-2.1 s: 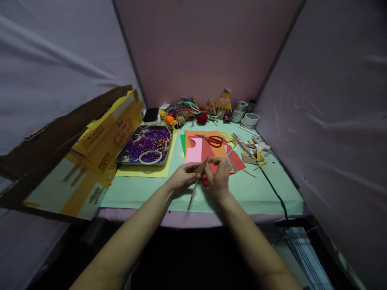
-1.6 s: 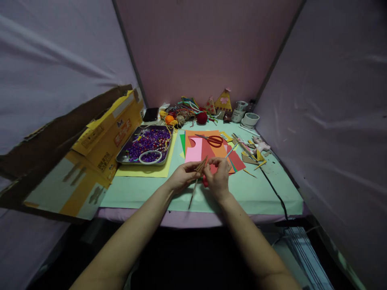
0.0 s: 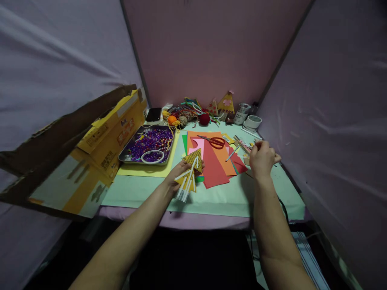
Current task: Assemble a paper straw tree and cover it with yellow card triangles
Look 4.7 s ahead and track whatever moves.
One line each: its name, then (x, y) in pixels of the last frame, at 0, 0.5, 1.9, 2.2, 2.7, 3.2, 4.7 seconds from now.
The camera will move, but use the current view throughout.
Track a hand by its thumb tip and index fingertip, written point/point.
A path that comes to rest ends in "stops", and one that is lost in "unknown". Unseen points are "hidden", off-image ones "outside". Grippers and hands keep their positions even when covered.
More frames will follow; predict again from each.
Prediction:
right hand: (254, 147)/(254, 145) (199, 168)/(201, 156) (200, 170)/(204, 161) (206, 162)/(206, 160) (206, 164)/(206, 164) (249, 153)/(249, 148) (202, 166)/(202, 162)

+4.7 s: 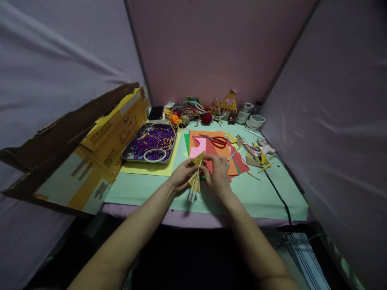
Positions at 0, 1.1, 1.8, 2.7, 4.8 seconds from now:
yellow card and paper straw tree: (197, 175) (198, 176) (187, 161) (184, 166) (189, 169)
left hand: (200, 166)/(201, 161) (202, 170)/(200, 166) (187, 153)/(189, 150) (186, 156)/(191, 149) (190, 157)/(196, 156)
right hand: (204, 165)/(204, 161) (207, 164)/(208, 164) (220, 200)/(229, 198) (237, 150)/(237, 146) (194, 184)/(196, 174)

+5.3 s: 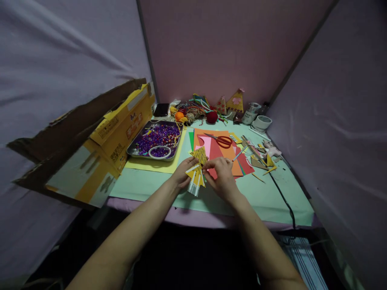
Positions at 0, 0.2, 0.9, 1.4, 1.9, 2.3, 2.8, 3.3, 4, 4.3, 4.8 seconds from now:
yellow card and paper straw tree: (197, 169) (198, 170) (195, 167) (190, 163) (199, 166) (200, 166) (200, 166) (202, 169) stops
left hand: (200, 158)/(203, 157) (202, 160)/(204, 158) (197, 155)/(201, 154) (190, 151)/(195, 147) (200, 159)/(203, 155) (201, 160)/(203, 156) (201, 161)/(202, 156) (203, 162)/(204, 157) (204, 165)/(206, 159) stops
right hand: (206, 169)/(206, 170) (205, 169)/(205, 170) (212, 175)/(210, 175) (266, 160)/(265, 157) (197, 190)/(206, 166) (200, 182)/(202, 166) (200, 182)/(203, 169) (208, 169)/(208, 170) (206, 171)/(207, 173) stops

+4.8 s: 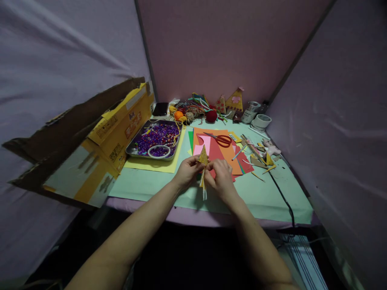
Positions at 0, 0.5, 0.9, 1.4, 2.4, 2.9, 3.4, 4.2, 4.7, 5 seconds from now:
yellow card and paper straw tree: (203, 170) (203, 170) (193, 165) (191, 163) (201, 161) (202, 162) stops
left hand: (205, 165)/(207, 159) (205, 165)/(207, 159) (194, 154)/(198, 150) (191, 151)/(196, 146) (199, 159)/(205, 159) (203, 163)/(204, 160) (205, 163)/(207, 161) stops
right hand: (207, 170)/(207, 172) (208, 166)/(210, 167) (205, 173)/(203, 173) (203, 176)/(201, 179) (220, 170)/(217, 171) (210, 174)/(206, 165) (208, 175)/(206, 167) (207, 177)/(206, 179) stops

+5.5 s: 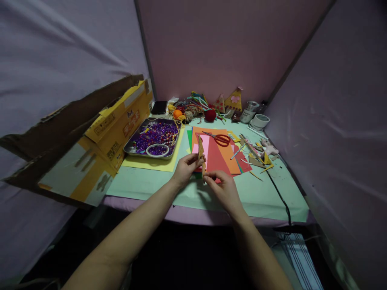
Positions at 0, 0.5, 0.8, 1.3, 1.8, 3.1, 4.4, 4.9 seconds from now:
left hand: (204, 160)/(205, 157) (203, 159)/(204, 157) (204, 160)/(204, 156) (200, 156)/(199, 153) stops
right hand: (205, 177)/(204, 178) (204, 176)/(204, 179) (206, 176)/(206, 179) (203, 173)/(204, 175) (204, 172)/(206, 170) (208, 170)/(209, 170) (208, 170)/(210, 174) (212, 169)/(211, 172)

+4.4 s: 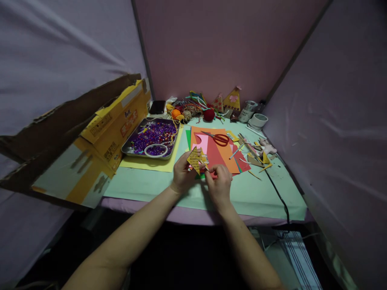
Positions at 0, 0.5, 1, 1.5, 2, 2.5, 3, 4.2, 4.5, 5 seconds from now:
right hand: (207, 170)/(209, 174) (211, 169)/(210, 172) (209, 172)/(209, 174) (210, 172)/(210, 174) (209, 174)/(210, 176) (213, 174)/(214, 177) (249, 155)/(247, 158) (206, 192)/(203, 175) (204, 193)/(204, 175) (203, 194)/(205, 175)

